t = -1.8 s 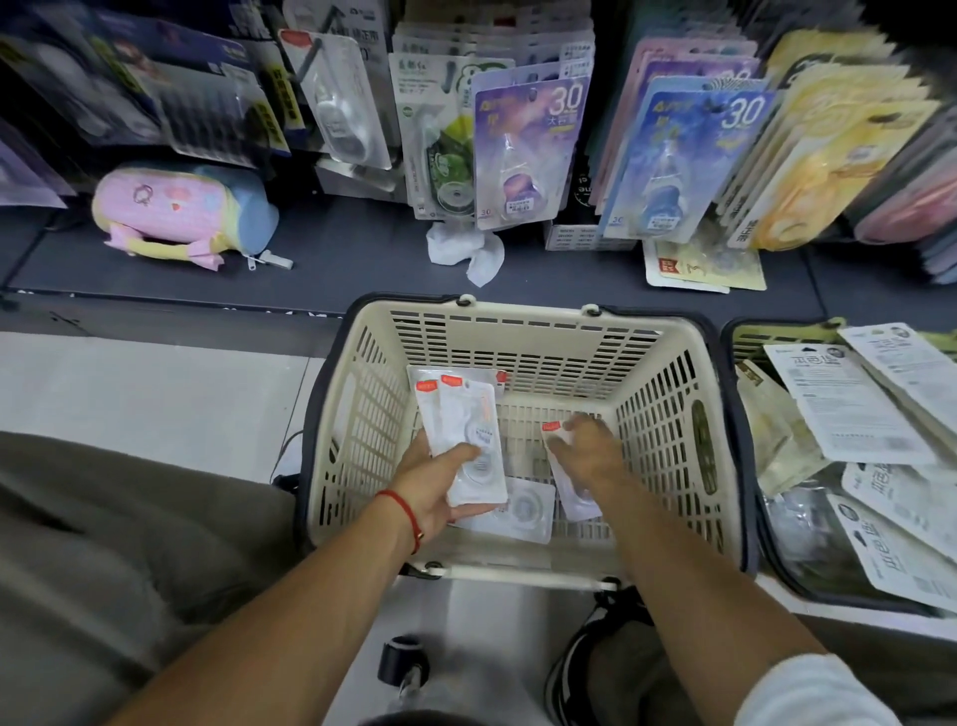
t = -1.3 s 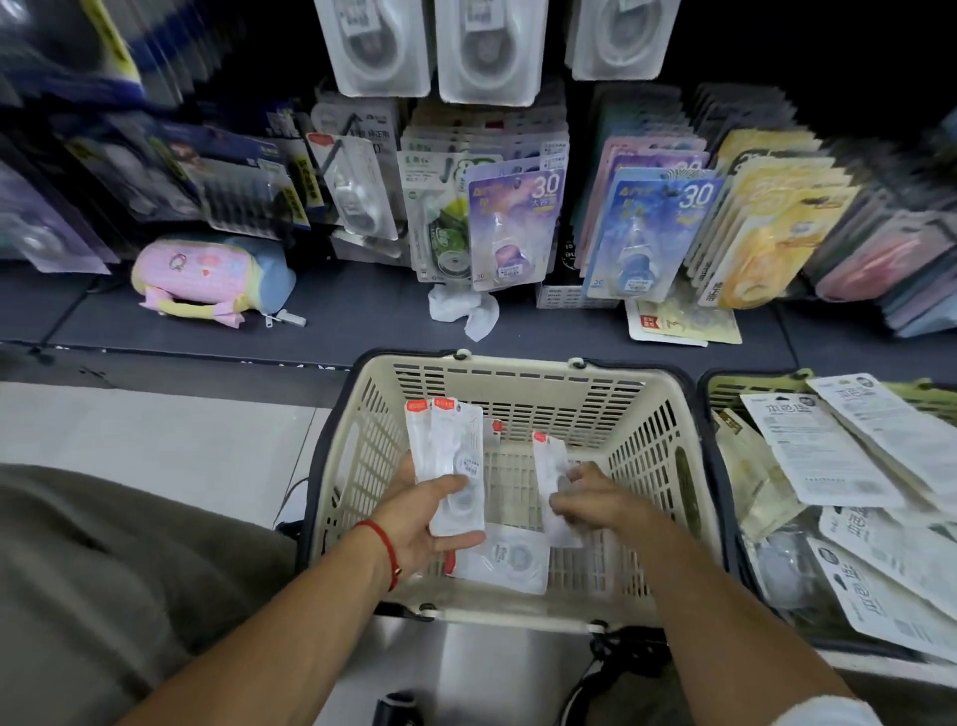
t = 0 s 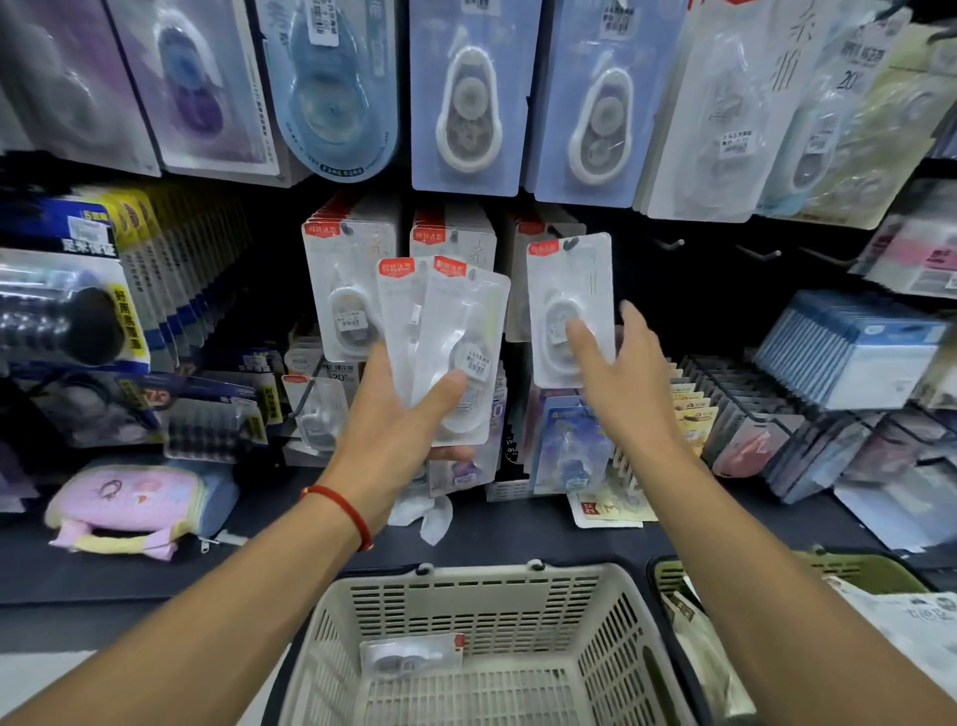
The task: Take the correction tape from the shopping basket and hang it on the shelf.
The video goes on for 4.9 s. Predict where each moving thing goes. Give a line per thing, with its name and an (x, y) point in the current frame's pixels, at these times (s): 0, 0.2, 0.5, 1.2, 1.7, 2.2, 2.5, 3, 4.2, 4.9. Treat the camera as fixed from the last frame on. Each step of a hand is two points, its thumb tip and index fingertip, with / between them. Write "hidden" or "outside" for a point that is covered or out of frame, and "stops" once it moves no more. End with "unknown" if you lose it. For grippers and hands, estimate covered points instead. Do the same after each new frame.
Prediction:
white correction tape pack with red label: (399, 329) (410, 340) (437, 360) (482, 354) (569, 306) (555, 296) stops
white correction tape pack with red label: (461, 352) (477, 360) (557, 326) (564, 294) hidden hidden hidden hidden hidden hidden
white correction tape pack with red label: (570, 310) (560, 290) hidden hidden hidden hidden hidden hidden hidden hidden
left hand: (459, 371)/(432, 330) (477, 378)/(453, 339) (467, 384)/(445, 350) (486, 393)/(470, 357) (474, 417)/(480, 359) (459, 409)/(473, 336) (449, 419)/(470, 351) (345, 676)/(383, 633) outside outside/(371, 719)
right hand: (575, 322)/(608, 303) (517, 367)/(512, 370) (556, 347)/(565, 329) (490, 381)/(490, 375) (584, 316)/(596, 305) (540, 371)/(542, 317) (544, 376)/(534, 324) (506, 666)/(496, 646) outside (440, 684)/(452, 670)

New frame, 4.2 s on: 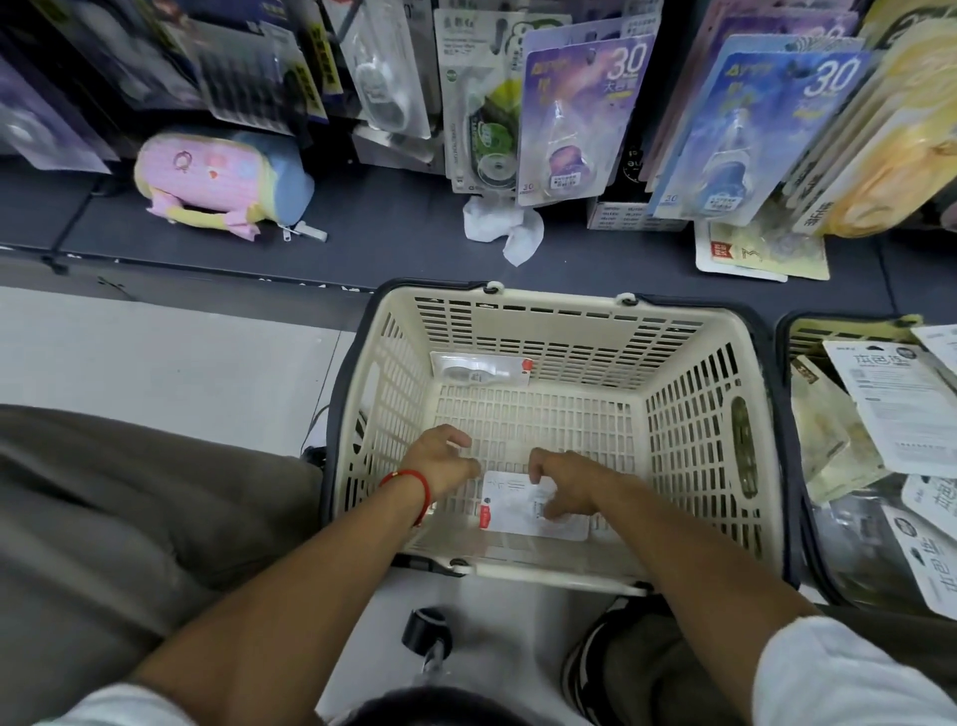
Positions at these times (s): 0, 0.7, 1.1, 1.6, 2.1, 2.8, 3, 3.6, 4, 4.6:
white correction tape pack with red label: (534, 506) (445, 413) (430, 417) (422, 343) outside outside outside outside outside outside
white correction tape pack with red label: (483, 368) (483, 368) (488, 374) (548, 360) outside outside outside outside stops
left hand: (476, 469)/(472, 450) (452, 424)/(442, 402) (438, 426)/(432, 405) (436, 348)/(424, 321) outside outside outside outside outside outside
right hand: (545, 514)/(534, 480) (510, 391)/(523, 384) (497, 382)/(517, 378) (554, 306)/(556, 303) outside outside outside outside outside (772, 48)/outside

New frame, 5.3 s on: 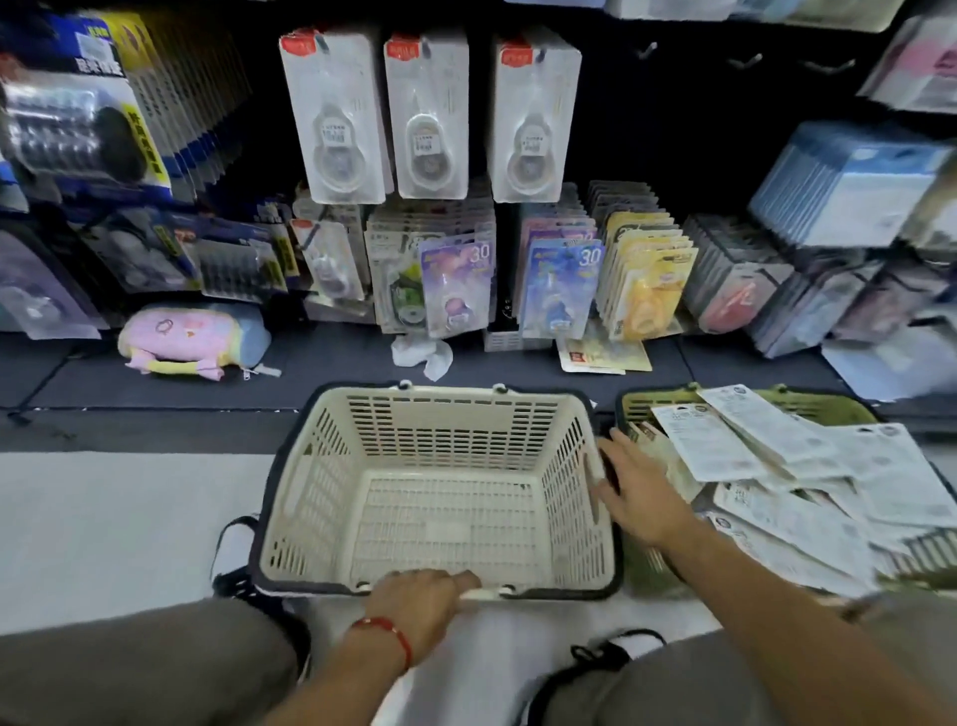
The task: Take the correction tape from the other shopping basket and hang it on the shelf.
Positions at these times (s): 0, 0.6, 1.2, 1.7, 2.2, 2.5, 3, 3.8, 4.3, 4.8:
cream shopping basket: (441, 491) (324, 476) (281, 488) stops
olive green shopping basket: (785, 491) (786, 513) (736, 501) (701, 497) (712, 497) stops
beige 15m correction tape pack: (707, 442) (707, 442) (707, 442) (707, 442) (671, 436) (691, 422) (718, 410) (684, 434) (673, 432) (697, 352)
beige 15m correction tape pack: (766, 422) (766, 422) (766, 422) (766, 422) (721, 421) (763, 397) (713, 439) (728, 439) (717, 434) (742, 352)
beige 15m correction tape pack: hidden hidden hidden (850, 422) (850, 422) (850, 422) (777, 435) (757, 440) (745, 440) (753, 358)
beige 15m correction tape pack: (894, 472) (894, 472) (894, 472) (894, 472) (894, 472) (894, 472) (894, 472) (894, 472) (814, 454) (835, 346)
left hand: (461, 598)/(478, 579) (434, 560)/(430, 508) (595, 472)/(573, 439) (589, 476)/(562, 447) (611, 441)/(589, 414) (648, 424)/(631, 398) (654, 442)/(635, 430) (706, 451)/(634, 433) (693, 455)/(650, 436) (709, 379)/(651, 357)
right hand: (599, 480)/(599, 439) (595, 467)/(609, 454) (773, 424)/(773, 413) (800, 448)/(812, 462) (681, 478)/(661, 423) (765, 374)/(749, 360) (720, 443)/(718, 426) (722, 461)/(720, 457) (778, 461)/(793, 445) (741, 369)/(732, 339)

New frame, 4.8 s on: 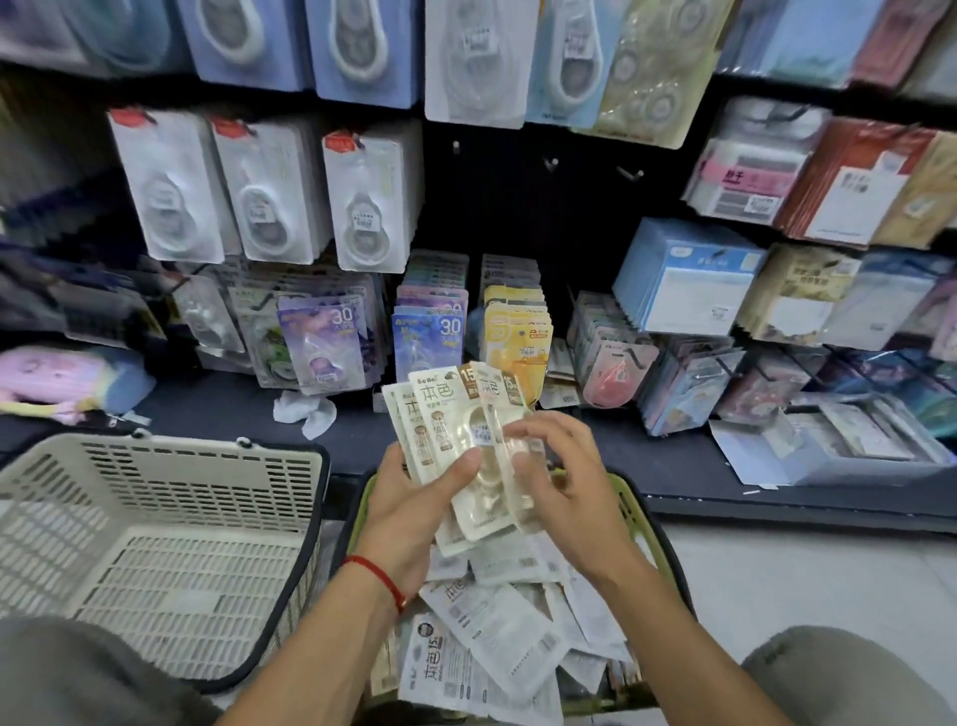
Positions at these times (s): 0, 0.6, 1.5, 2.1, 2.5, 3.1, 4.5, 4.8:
beige 15m correction tape pack: (404, 437) (285, 252) (252, 217) (310, 251) (274, 232) (310, 240) (443, 225) (455, 219)
beige 15m correction tape pack: (420, 442) (303, 254) (274, 216) (352, 265) (334, 258) (384, 251) hidden hidden
beige 15m correction tape pack: (459, 446) (358, 269) (341, 239) (429, 230) (454, 206) (439, 165) hidden hidden
beige 15m correction tape pack: (508, 442) (467, 230) (454, 212) (443, 138) hidden hidden hidden hidden
left hand: (483, 461)/(452, 434) (377, 281)/(332, 264) (364, 255)/(312, 240) (387, 272)/(364, 257) (357, 269)/(323, 252) (374, 249)/(340, 245) (401, 315)/(396, 244) (411, 310)/(403, 238)
right hand: (518, 452)/(508, 422) (467, 242)/(501, 208) (453, 211)/(476, 198) (437, 241)/(467, 239) (466, 213)/(499, 213) (413, 278)/(420, 281) (455, 254)/(457, 246) (470, 240)/(469, 235)

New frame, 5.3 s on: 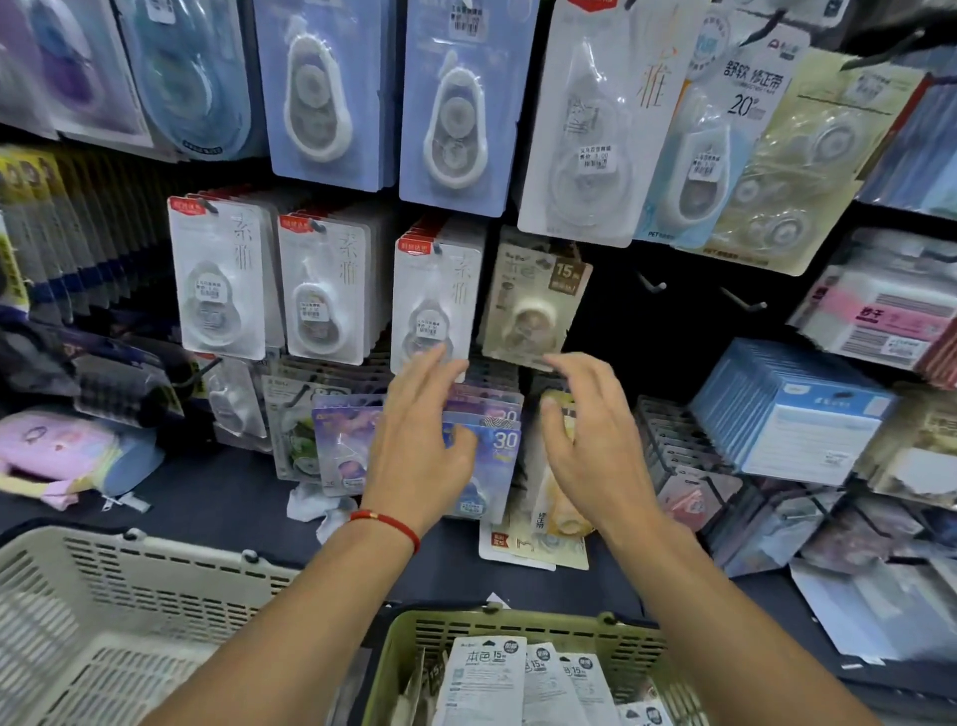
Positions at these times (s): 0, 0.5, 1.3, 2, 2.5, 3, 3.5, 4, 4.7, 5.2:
beige 15m correction tape pack: (532, 305) (527, 276) (541, 342) stops
beige 15m correction tape pack: (481, 684) (481, 684) (482, 719) (439, 663) (456, 691) (403, 663) (447, 672) (426, 671) (449, 604) (432, 416)
beige 15m correction tape pack: (549, 687) (549, 687) outside (536, 713) (568, 647) (467, 681) (501, 707) (461, 683) (482, 614) (476, 424)
beige 15m correction tape pack: (588, 686) (588, 686) (588, 686) (588, 686) (588, 686) (579, 724) (583, 674) (523, 698) (529, 638) (509, 436)
beige 15m correction tape pack: (643, 714) (643, 714) (643, 714) (643, 714) (643, 714) (643, 714) (643, 714) outside (618, 654) (570, 481)
left hand: (452, 428)/(462, 360) (437, 425)/(456, 344) outside/(478, 700) (428, 715)/(420, 686) (472, 709)/(476, 689) outside/(462, 662) outside/(506, 684) outside/(484, 672) (537, 682)/(509, 614) (517, 475)/(490, 421)
right hand: (551, 398)/(548, 357) (519, 357)/(511, 299) outside/(516, 673) outside/(543, 686) (624, 669)/(597, 660) outside/(558, 707) (636, 716)/(646, 667) outside (655, 636)/(626, 636) (589, 476)/(585, 458)

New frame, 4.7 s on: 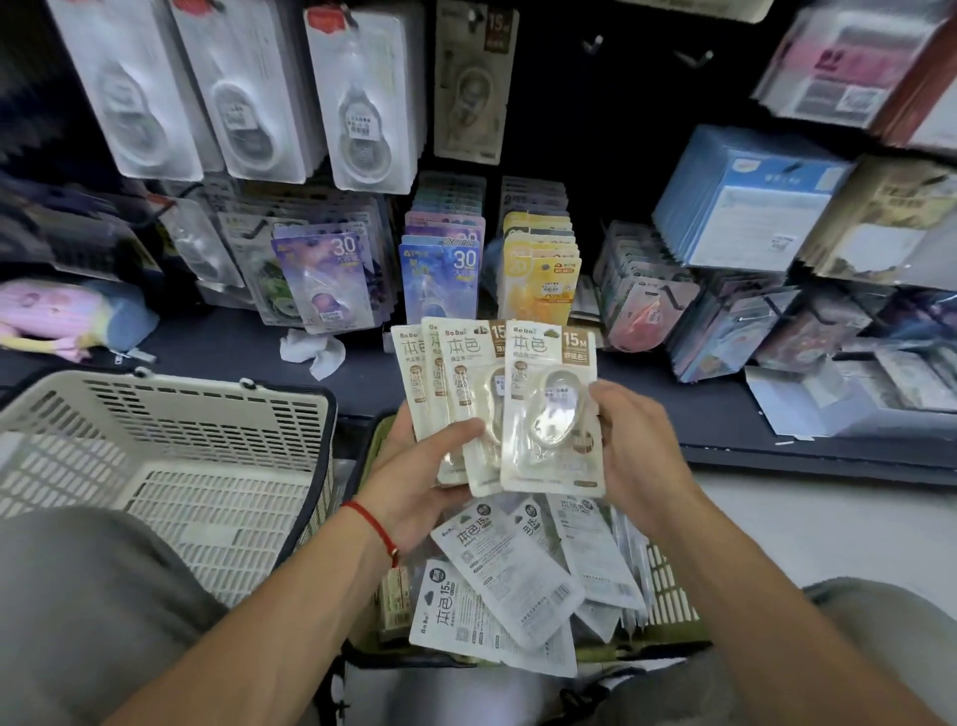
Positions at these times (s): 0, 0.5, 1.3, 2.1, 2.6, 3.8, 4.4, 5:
beige 15m correction tape pack: (411, 386) (364, 205) (230, 155) (255, 159) (248, 151) (332, 168) (476, 131) (459, 102)
beige 15m correction tape pack: (440, 392) (403, 204) (274, 133) (342, 163) (337, 156) (479, 121) hidden hidden
beige 15m correction tape pack: (477, 401) (438, 219) (365, 180) (484, 131) (484, 136) hidden hidden hidden
beige 15m correction tape pack: (552, 407) (478, 208) (442, 70) hidden hidden hidden hidden hidden
left hand: (482, 428)/(462, 389) (438, 240)/(420, 205) (333, 171)/(286, 142) (367, 170)/(320, 149) (365, 174)/(309, 146) (363, 201)/(330, 162) (417, 224)/(394, 167) (388, 212)/(384, 147)
right hand: (584, 391)/(559, 394) (509, 240)/(513, 233) (481, 97)/(485, 72) (475, 110)/(488, 98) (479, 103)/(511, 110) (480, 142)/(530, 133) (464, 147)/(472, 143) (488, 181)/(515, 140)

